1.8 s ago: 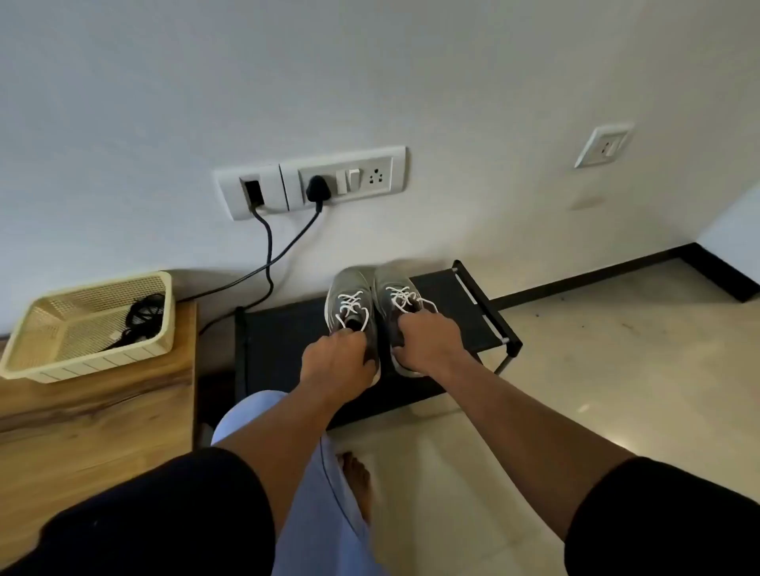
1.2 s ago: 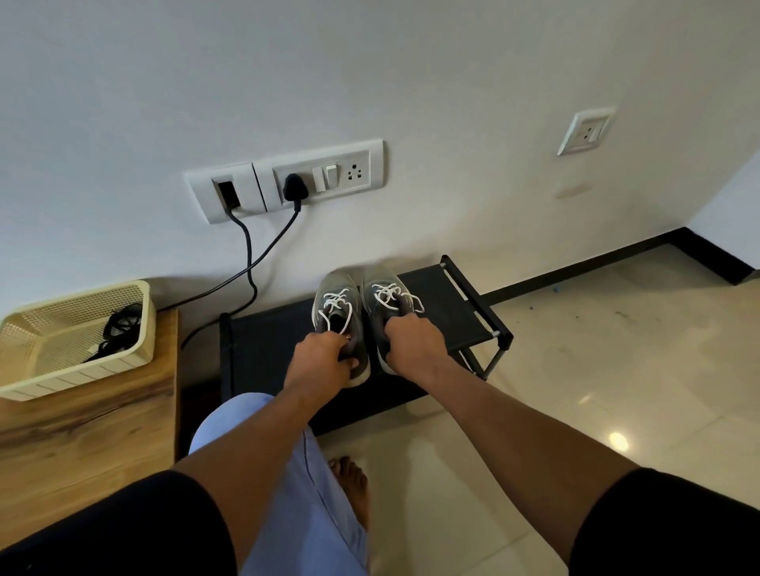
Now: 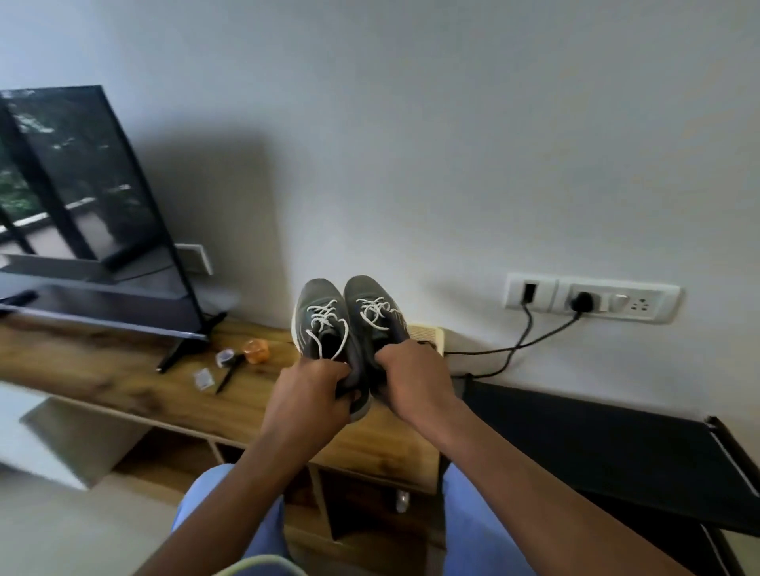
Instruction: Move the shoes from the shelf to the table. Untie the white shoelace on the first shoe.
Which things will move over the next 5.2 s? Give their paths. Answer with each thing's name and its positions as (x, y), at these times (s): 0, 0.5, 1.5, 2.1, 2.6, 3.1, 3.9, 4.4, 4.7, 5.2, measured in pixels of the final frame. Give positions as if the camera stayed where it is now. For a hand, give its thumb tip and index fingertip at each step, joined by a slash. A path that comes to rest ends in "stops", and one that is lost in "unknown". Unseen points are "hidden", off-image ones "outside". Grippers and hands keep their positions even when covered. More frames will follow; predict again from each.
grey sneaker: (327, 342) (271, 383) (287, 375) (298, 356) stops
grey sneaker: (378, 335) (322, 379) (332, 378) (336, 380) stops
white shoelace: (374, 311) (320, 362) (329, 359) (330, 354) (328, 357) (334, 353) (333, 352) (335, 349) (330, 352) (337, 352)
left hand: (352, 393)/(339, 397) (291, 433)/(285, 435) (308, 403)/(299, 391) (328, 376)/(327, 373) (294, 353)/(287, 325) (334, 370)/(336, 358) (331, 358)/(335, 350) (333, 360)/(331, 357) (310, 347)/(310, 344) (336, 365)/(335, 360)
right hand: (383, 376)/(384, 379) (327, 416)/(328, 415) (357, 414)/(337, 393) (350, 367)/(349, 354) (349, 369)/(353, 373) (346, 362)/(358, 367) (340, 369)/(352, 365) stops

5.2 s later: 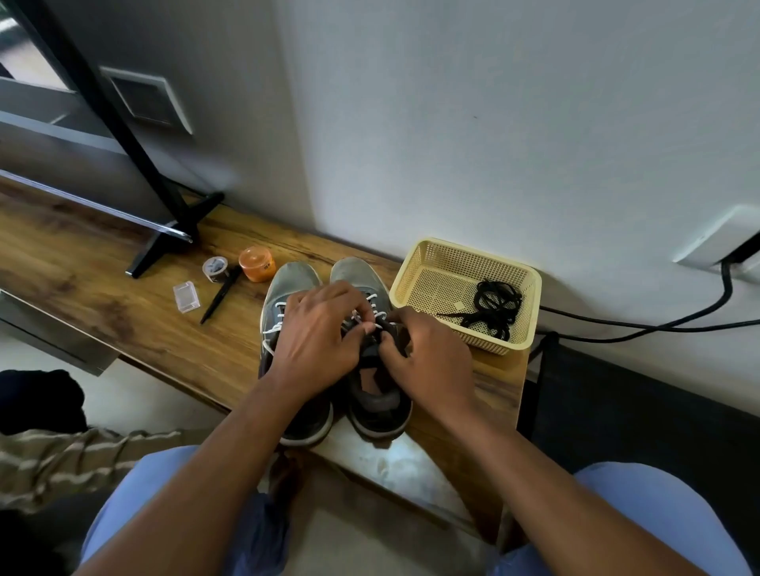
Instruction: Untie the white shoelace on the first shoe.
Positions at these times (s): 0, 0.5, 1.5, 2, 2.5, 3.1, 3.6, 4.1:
left hand: (369, 328)/(368, 322) (380, 332)/(376, 319) (355, 325)/(361, 318) (360, 345)/(360, 320) (365, 341)/(367, 309) (364, 341)/(366, 311) (371, 334)/(367, 315) (356, 331)/(359, 318)
right hand: (382, 333)/(393, 323) (382, 328)/(395, 324) (381, 337)/(381, 300) (386, 311)/(388, 316) (379, 334)/(379, 324) (372, 340)/(379, 323) (394, 320)/(395, 319) (418, 308)/(415, 320)

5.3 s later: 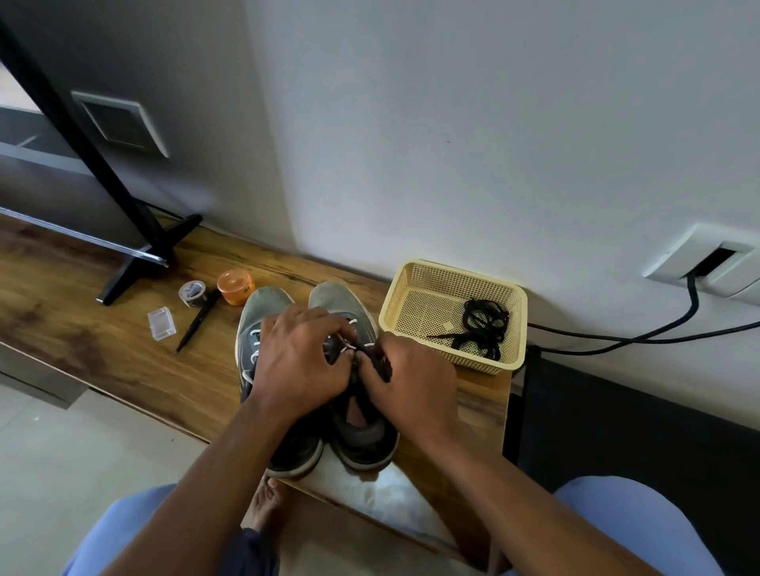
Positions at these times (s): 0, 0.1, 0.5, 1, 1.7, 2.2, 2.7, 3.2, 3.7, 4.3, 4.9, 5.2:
grey sneaker: (277, 380) (277, 380) (277, 380) (277, 380) (277, 380) (277, 380) (277, 380) (277, 380) (277, 380) (277, 380) (272, 366) (284, 340)
grey sneaker: (354, 375) (354, 375) (350, 372) (350, 372) (354, 375) (354, 376) (352, 371) (341, 369) (334, 369) (327, 366) (334, 377) (338, 374)
white shoelace: (350, 340) (351, 332) (341, 332) (343, 329) (352, 329) (353, 327) (346, 329) (322, 328) (315, 323) (307, 332) (322, 333) (322, 333)
left hand: (348, 357)/(351, 342) (346, 354)/(346, 345) (306, 319)/(310, 310) (313, 314)/(316, 316) (342, 339)/(343, 338) (320, 349)/(339, 339) (319, 343)/(332, 339) (295, 338)/(299, 309) (320, 357)/(321, 327) (305, 354)/(308, 315) (276, 369)/(299, 323) (270, 338)/(309, 305)
right hand: (358, 353)/(382, 359) (361, 350)/(385, 361) (365, 351)/(389, 365) (364, 354)/(386, 365) (359, 352)/(378, 361) (360, 345)/(372, 357) (371, 345)/(373, 353) (345, 357)/(349, 332) (334, 352)/(332, 338) (321, 357)/(325, 322) (343, 365)/(327, 345) (347, 370)/(335, 349)

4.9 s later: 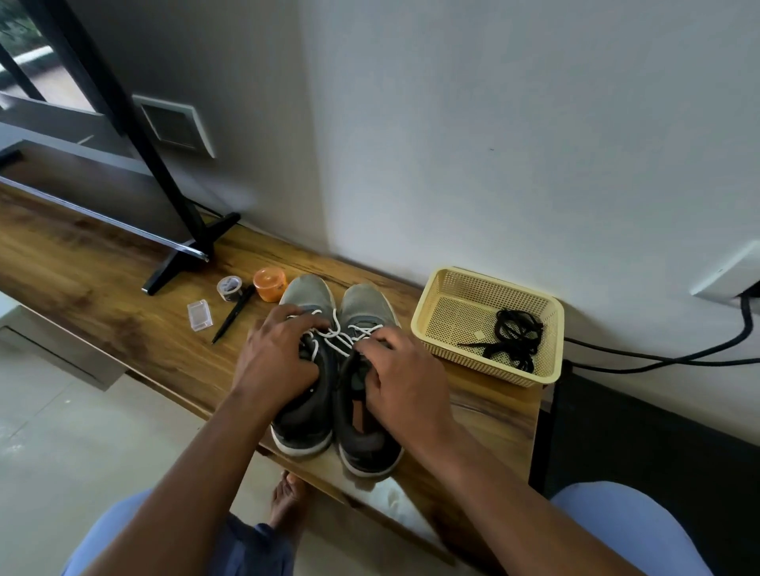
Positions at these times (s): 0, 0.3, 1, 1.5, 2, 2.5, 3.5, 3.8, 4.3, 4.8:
grey sneaker: (304, 362) (316, 338) (315, 315) stops
grey sneaker: (363, 378) (368, 375) (371, 389) (372, 396) (375, 398) (376, 399) (375, 395) stops
white shoelace: (350, 336) (350, 336) (359, 343) (360, 349) (367, 350) (363, 348) (360, 342) (370, 346) (394, 355) (382, 350)
left hand: (308, 365)/(331, 322) (302, 335)/(341, 305) (344, 360)/(350, 339) (352, 385)/(335, 386) (366, 375)/(345, 389) (366, 367)/(345, 372) (361, 346)/(340, 345) (365, 349)/(329, 350) (370, 353)/(374, 341) (374, 350)/(376, 345)
right hand: (373, 366)/(358, 345) (377, 371)/(366, 350) (365, 373)/(371, 357) (382, 368)/(370, 360) (385, 383)/(385, 350) (379, 377)/(383, 368) (366, 371)/(367, 350) (388, 353)/(382, 349) (405, 339)/(408, 330) (379, 371)/(407, 367)

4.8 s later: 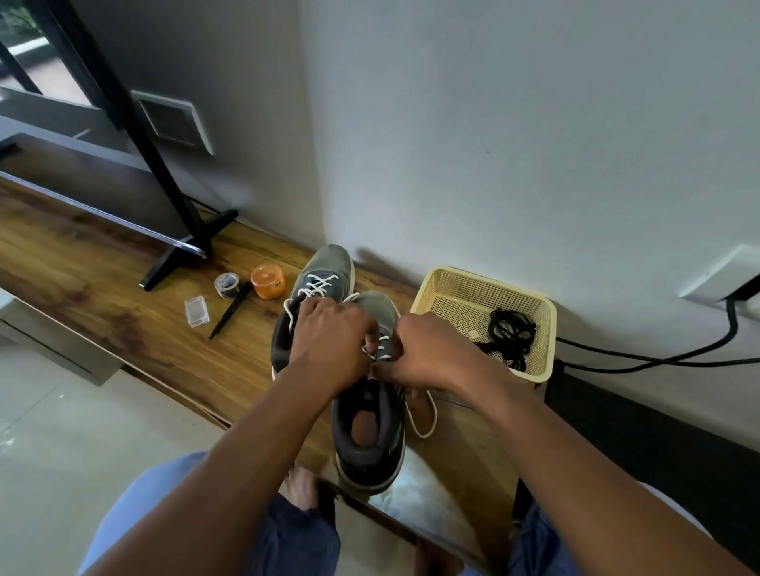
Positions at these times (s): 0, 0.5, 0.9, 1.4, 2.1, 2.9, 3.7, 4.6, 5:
white shoelace: (378, 348) (381, 344) (379, 348) (369, 341) (372, 342) (367, 342) (363, 339) (364, 335) (361, 340)
left hand: (369, 347)/(372, 342) (371, 336)/(375, 323) (378, 348)/(373, 340) (340, 310)/(341, 303) (350, 319)/(353, 307) (328, 298)/(325, 292) (360, 345)/(342, 344) (352, 332)/(327, 335) (353, 335)/(330, 338)
right hand: (374, 368)/(402, 364) (391, 367)/(406, 378) (381, 363)/(398, 367) (394, 370)/(411, 384) (396, 369)/(412, 389) (390, 371)/(412, 381) (365, 351)/(374, 351) (382, 316)/(386, 315) (368, 357)/(370, 340)

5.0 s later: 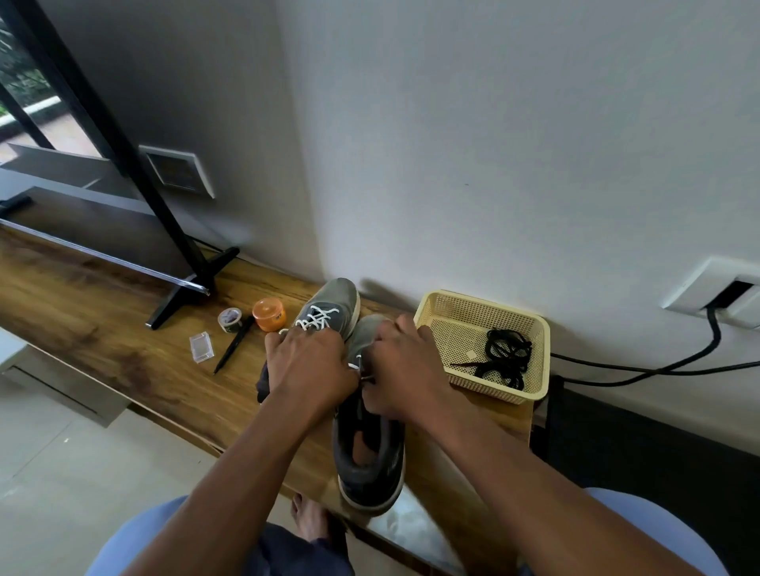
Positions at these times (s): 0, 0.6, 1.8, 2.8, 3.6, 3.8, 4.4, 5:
white shoelace: (360, 367) (365, 365) (382, 367) (380, 362) (382, 364) (366, 356) (382, 358) (381, 362)
left hand: (352, 362)/(330, 366) (353, 362)/(329, 364) (367, 357)/(370, 351) (366, 350)/(362, 347) (362, 346)/(361, 345) (321, 326)/(321, 321) (369, 346)/(359, 311) (365, 349)/(363, 348)
right hand: (367, 383)/(369, 366) (378, 355)/(383, 342) (360, 408)/(404, 392) (383, 380)/(395, 376) stops

